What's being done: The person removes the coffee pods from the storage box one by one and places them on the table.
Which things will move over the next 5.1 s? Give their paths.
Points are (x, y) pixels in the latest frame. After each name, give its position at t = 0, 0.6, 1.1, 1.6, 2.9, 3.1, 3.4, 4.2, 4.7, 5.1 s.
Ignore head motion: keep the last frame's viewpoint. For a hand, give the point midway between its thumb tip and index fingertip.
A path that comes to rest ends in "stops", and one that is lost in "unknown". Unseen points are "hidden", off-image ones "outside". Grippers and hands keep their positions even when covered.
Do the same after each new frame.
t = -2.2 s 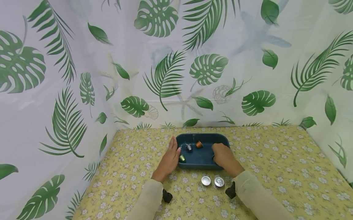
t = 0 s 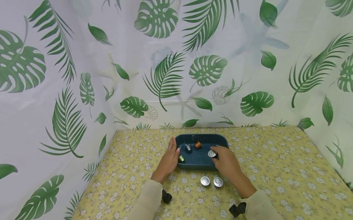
dark coffee pod with silver foil lid: (212, 154) (216, 157) (219, 160) (223, 165) (232, 175) (233, 177) (233, 178) (231, 182) stops
right hand: (214, 150) (216, 153) (219, 156) (223, 160) (230, 169) (231, 171) (231, 173) (229, 177) stops

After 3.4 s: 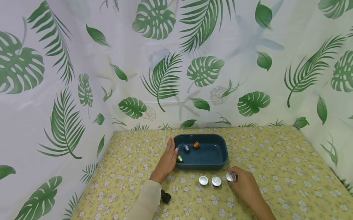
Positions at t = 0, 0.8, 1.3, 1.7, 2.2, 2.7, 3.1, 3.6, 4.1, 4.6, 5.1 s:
right hand: (229, 172) (227, 176) (226, 177) (227, 177) (230, 176) (226, 159) (217, 147) (212, 145) (208, 144) (205, 145) (202, 144)

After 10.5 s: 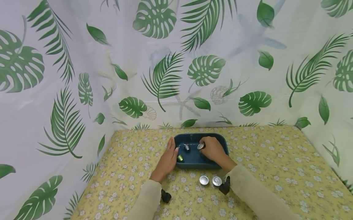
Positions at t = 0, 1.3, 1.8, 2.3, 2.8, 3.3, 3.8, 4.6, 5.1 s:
orange coffee pod with silver foil lid: (201, 146) (203, 152) (204, 157) (205, 163) (208, 171) (208, 181) (206, 191) (204, 195) (204, 195)
right hand: (203, 144) (204, 150) (205, 154) (205, 160) (207, 166) (208, 177) (206, 186) (204, 189) (204, 189)

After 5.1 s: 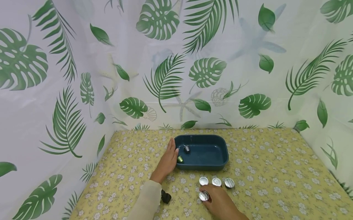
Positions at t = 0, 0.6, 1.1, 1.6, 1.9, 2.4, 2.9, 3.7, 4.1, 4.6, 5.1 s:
right hand: (204, 190) (205, 189) (207, 186) (202, 171) (199, 165) (196, 158) (194, 152) (194, 148) (194, 147) stops

